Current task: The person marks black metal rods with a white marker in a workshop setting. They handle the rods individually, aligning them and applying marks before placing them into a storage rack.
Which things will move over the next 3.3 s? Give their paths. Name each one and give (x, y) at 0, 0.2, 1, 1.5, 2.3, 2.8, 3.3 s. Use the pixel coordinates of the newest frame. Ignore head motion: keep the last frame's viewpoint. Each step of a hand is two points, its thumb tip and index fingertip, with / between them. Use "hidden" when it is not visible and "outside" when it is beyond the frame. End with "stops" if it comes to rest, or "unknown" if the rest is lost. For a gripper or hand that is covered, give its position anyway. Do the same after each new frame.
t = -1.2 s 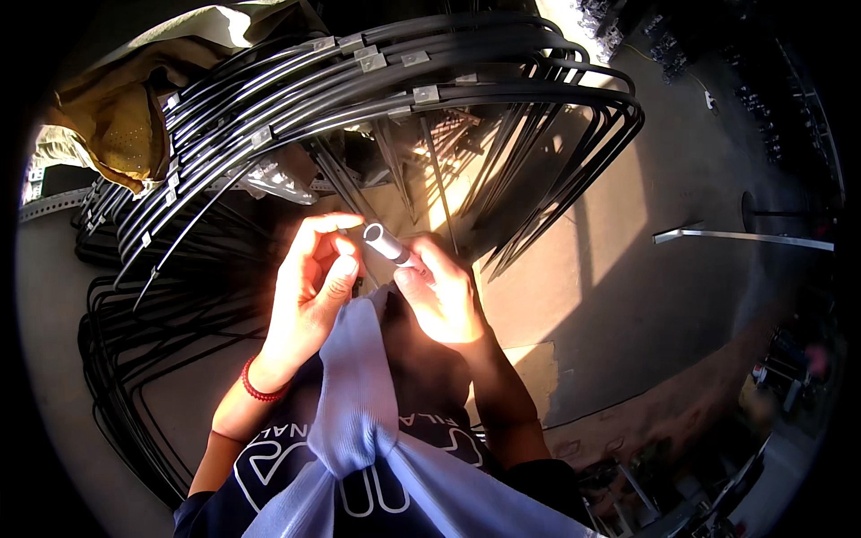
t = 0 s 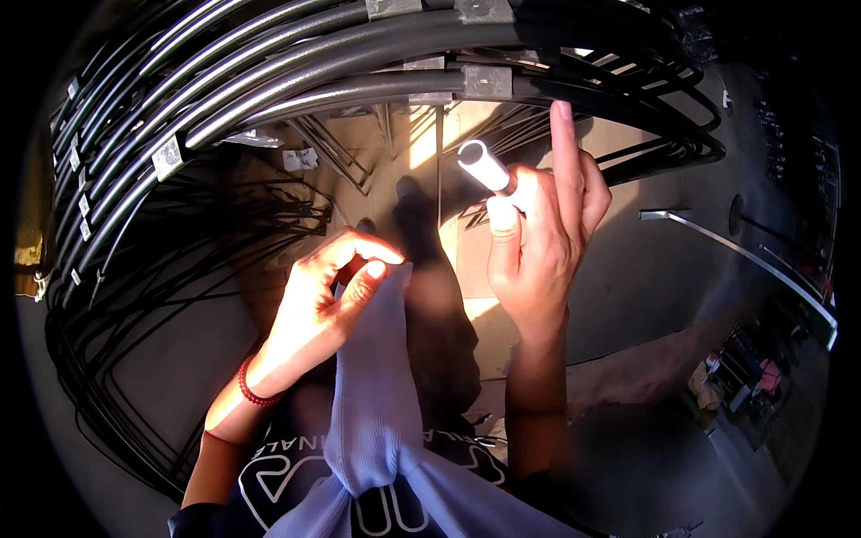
white marker pen: (492, 175) (578, 171) (407, 278) (313, 295) (266, 268) (272, 264) (249, 265)
left hand: (384, 269)/(392, 263) (402, 281)/(400, 272) (392, 306)/(391, 269) (282, 322)/(283, 302) (277, 317)/(281, 303) (314, 302)/(314, 295) (284, 328)/(278, 322)
right hand: (503, 193)/(514, 182) (565, 189)/(569, 176) (415, 288)/(428, 281) (343, 302)/(333, 273) (308, 299)/(295, 269) (308, 296)/(294, 275) (280, 299)/(279, 291)

